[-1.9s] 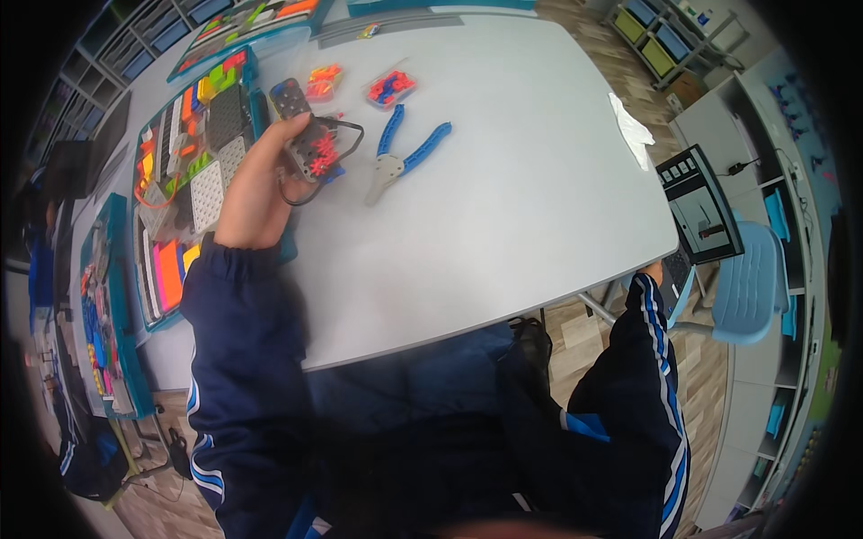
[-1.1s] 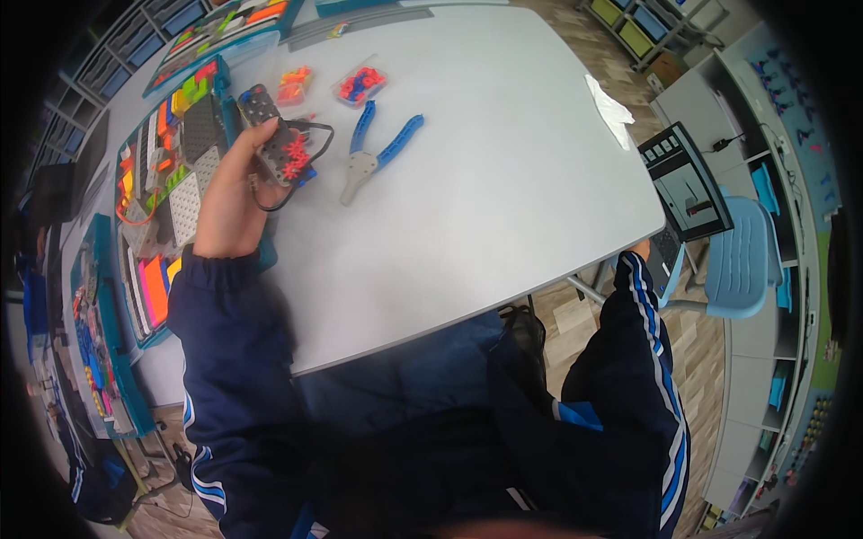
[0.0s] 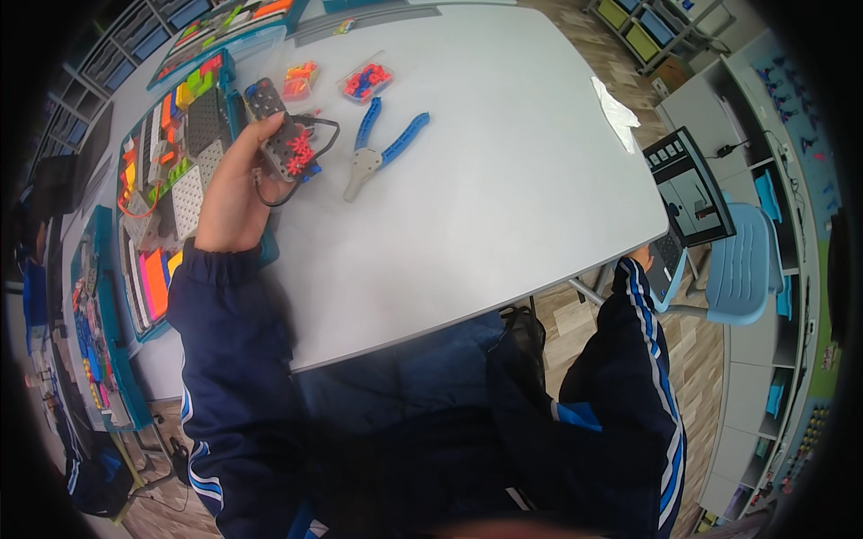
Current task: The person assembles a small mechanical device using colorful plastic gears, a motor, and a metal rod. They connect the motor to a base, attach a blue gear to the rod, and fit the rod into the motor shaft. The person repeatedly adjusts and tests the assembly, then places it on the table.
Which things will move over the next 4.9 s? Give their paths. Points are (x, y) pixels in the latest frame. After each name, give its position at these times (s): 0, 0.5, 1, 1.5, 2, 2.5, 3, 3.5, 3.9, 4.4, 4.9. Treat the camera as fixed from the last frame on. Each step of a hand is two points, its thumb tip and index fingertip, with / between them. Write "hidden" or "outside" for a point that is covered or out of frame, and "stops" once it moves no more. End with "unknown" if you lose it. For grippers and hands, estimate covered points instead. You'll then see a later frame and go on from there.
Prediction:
motor assembly with perforated plate, red gears and cable: (282, 131) (281, 130) (281, 130) (282, 130) (282, 130) (282, 131) (282, 131) (283, 134) (288, 135) (290, 131) (303, 149)
right hand: (627, 240)/(642, 238) (625, 241)/(642, 237) (628, 243)/(643, 240) (628, 242)/(641, 240) (629, 234)/(643, 233) (628, 233)/(642, 233) (634, 229)/(647, 233) (658, 208)/(660, 211) (716, 227)/(730, 223) (316, 117)/(316, 93) (328, 144)/(330, 141)

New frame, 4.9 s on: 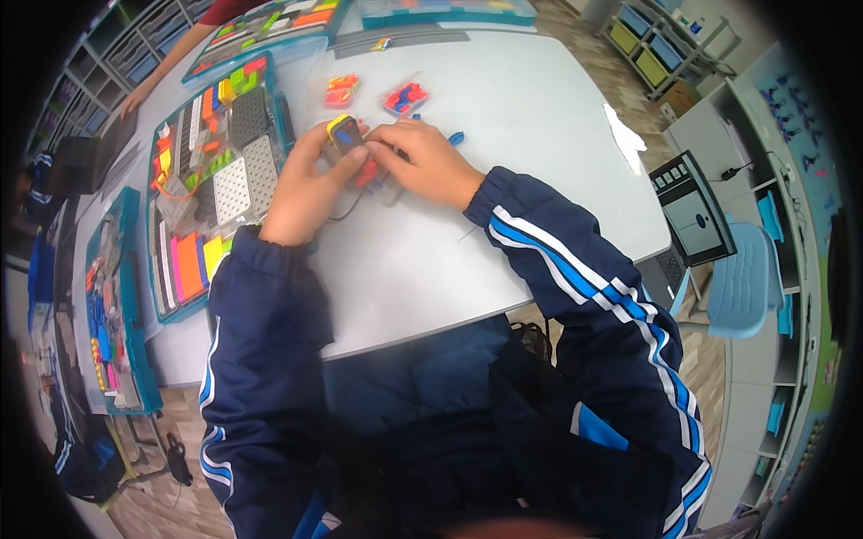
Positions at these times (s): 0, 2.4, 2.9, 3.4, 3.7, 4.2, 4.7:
motor assembly with perforated plate, red gears and cable: (356, 151) (342, 173) stops
right hand: (372, 150)/(371, 149) (385, 168)/(362, 154) (401, 111)/(393, 100) unknown

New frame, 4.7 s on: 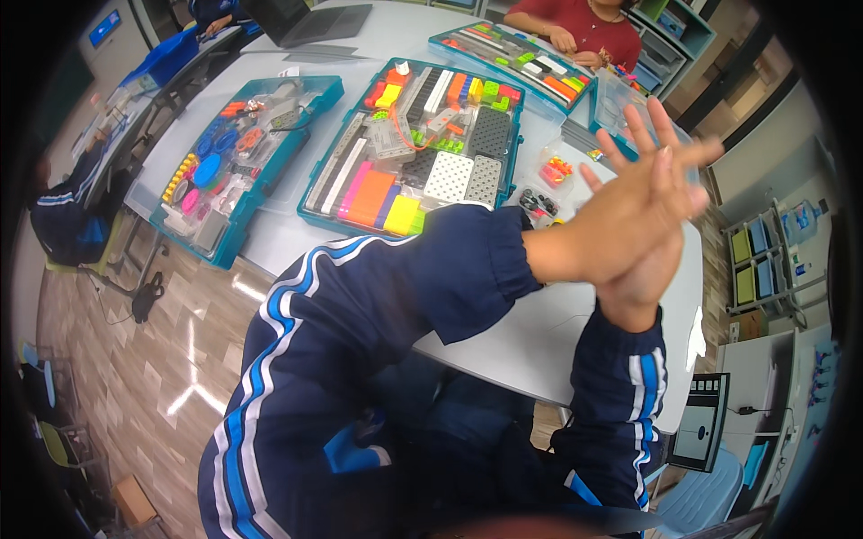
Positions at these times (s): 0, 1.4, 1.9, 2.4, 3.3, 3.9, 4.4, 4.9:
thin metal rod: hidden hidden hidden hidden (556, 186) (643, 216) (606, 214) (569, 211)
left hand: (700, 217)/(701, 151) (409, 60)/(398, 54) (392, 100)/(386, 88) (388, 99)/(386, 94) (515, 174)/(517, 171) (520, 188)/(516, 182) (522, 195)/(524, 192) (550, 210)/(549, 196)
right hand: (674, 177)/(651, 125) (718, 281)/(692, 177) (684, 271)/(661, 179) (661, 255)/(649, 175) (596, 208)/(584, 186) (671, 209)/(655, 211) (611, 209)/(590, 209) (592, 224)/(575, 208)

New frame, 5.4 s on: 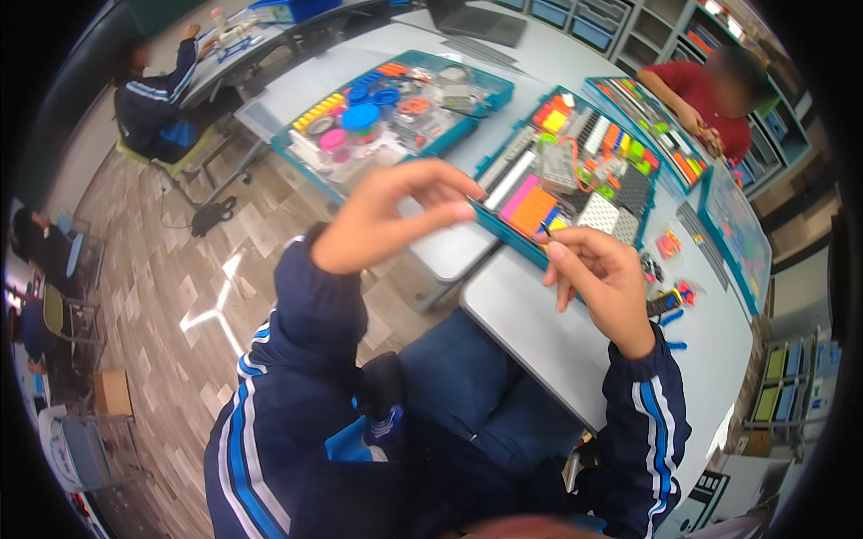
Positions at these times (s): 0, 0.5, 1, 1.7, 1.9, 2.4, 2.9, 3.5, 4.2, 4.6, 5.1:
thin metal rod: (510, 225) (445, 205) (468, 188) (670, 268) (691, 282) (681, 289) (676, 297) (674, 301) (668, 299) stops
blue plastic gear: (367, 80) (367, 80) (351, 79) (655, 230) (674, 240) (663, 255) (669, 270) stops
left hand: (465, 214)/(473, 193) (349, 91)/(351, 80) (352, 78)/(351, 71) (646, 234)/(648, 212) (671, 250)/(670, 231) (659, 265)/(661, 247) (663, 279)/(667, 264) (663, 282)/(668, 262) stops
right hand: (558, 251)/(542, 244) (430, 179)/(420, 182) (462, 173)/(451, 178) (674, 274)/(663, 258) (696, 294)/(687, 276) (684, 293)/(684, 283) (674, 298)/(676, 288) (673, 299)/(676, 290) (666, 294)/(667, 289) stops

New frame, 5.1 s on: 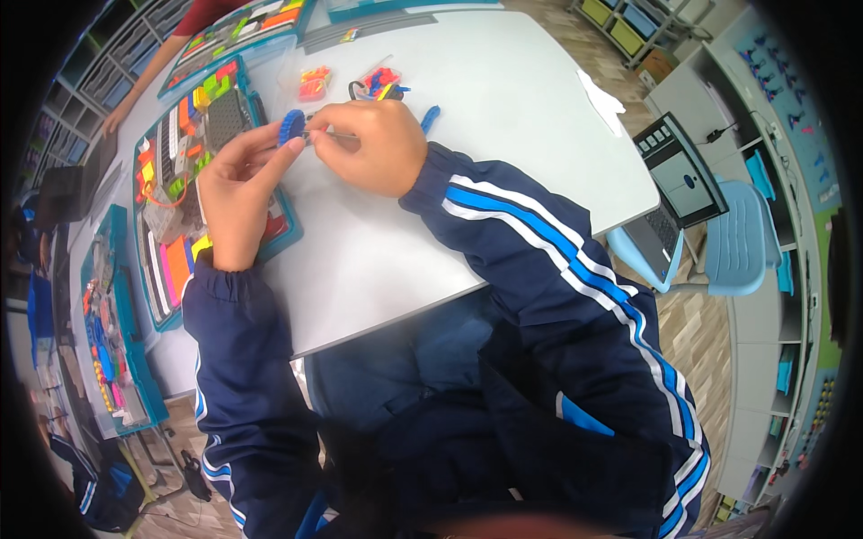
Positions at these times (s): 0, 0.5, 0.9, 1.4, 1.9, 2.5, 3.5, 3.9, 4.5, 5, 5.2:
thin metal rod: (328, 133) (331, 131) (328, 132) (330, 132) (323, 129) (304, 127) (305, 137) (308, 135) (315, 113) (347, 75) (350, 76)
blue plastic gear: (291, 128) (293, 126) (296, 127) (298, 128) (301, 127) (284, 120) (291, 128) (292, 129) (301, 113) (335, 76) (339, 77)
left hand: (296, 148)/(287, 127) (297, 148)/(289, 125) (305, 148)/(295, 126) (309, 149)/(298, 125) (312, 149)/(300, 128) (288, 139)/(276, 123) (289, 146)/(277, 133) (291, 146)/(280, 129) (284, 132)/(282, 115) (285, 144)/(286, 132) (290, 124)/(290, 124)
right hand: (317, 139)/(317, 130) (317, 135)/(316, 129) (323, 133)/(319, 126) (322, 137)/(322, 133) (324, 133)/(319, 124) (323, 136)/(332, 136) (317, 151)/(330, 145) (319, 146)/(328, 143) (329, 119)/(332, 118) (356, 79)/(351, 75) (357, 81)/(355, 76)

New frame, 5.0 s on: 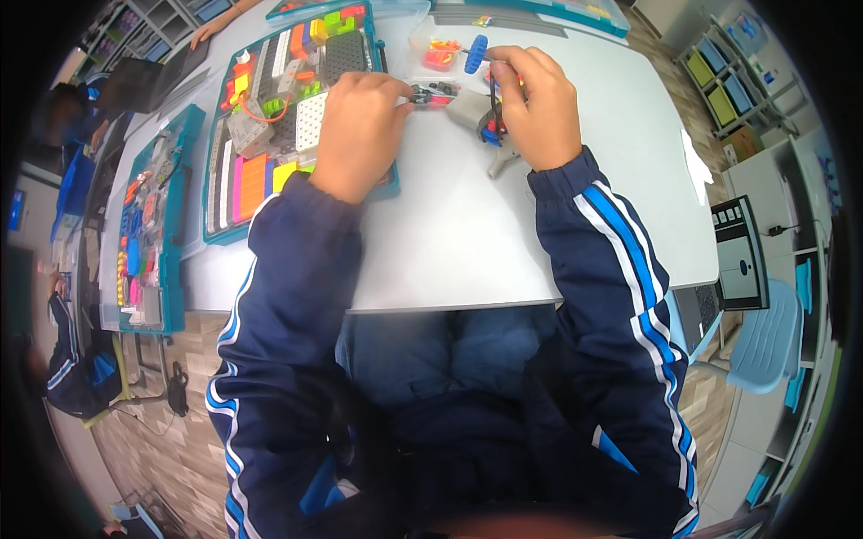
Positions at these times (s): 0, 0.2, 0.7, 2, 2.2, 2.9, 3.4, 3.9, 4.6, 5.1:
blue plastic gear: (476, 54) (479, 57) (493, 55) (486, 59) (485, 61) (497, 51) (485, 54) (478, 56) (486, 53) (477, 56)
left hand: (404, 101)/(407, 90) (409, 83)/(408, 84) (424, 83)/(419, 84) (420, 86)/(416, 78) (405, 82)/(410, 77) (404, 84)/(409, 77) (416, 85)/(408, 79) (421, 86)/(407, 75) (422, 86)/(407, 78) (413, 78)/(409, 71)
right hand: (497, 65)/(492, 60) (496, 67)/(494, 62) (506, 64)/(508, 62) (497, 70)/(498, 65) (496, 71)/(496, 67) (501, 60)/(508, 65) (483, 70)/(494, 66) (479, 72)/(478, 72) (479, 71)/(483, 62) (471, 72)/(469, 68)

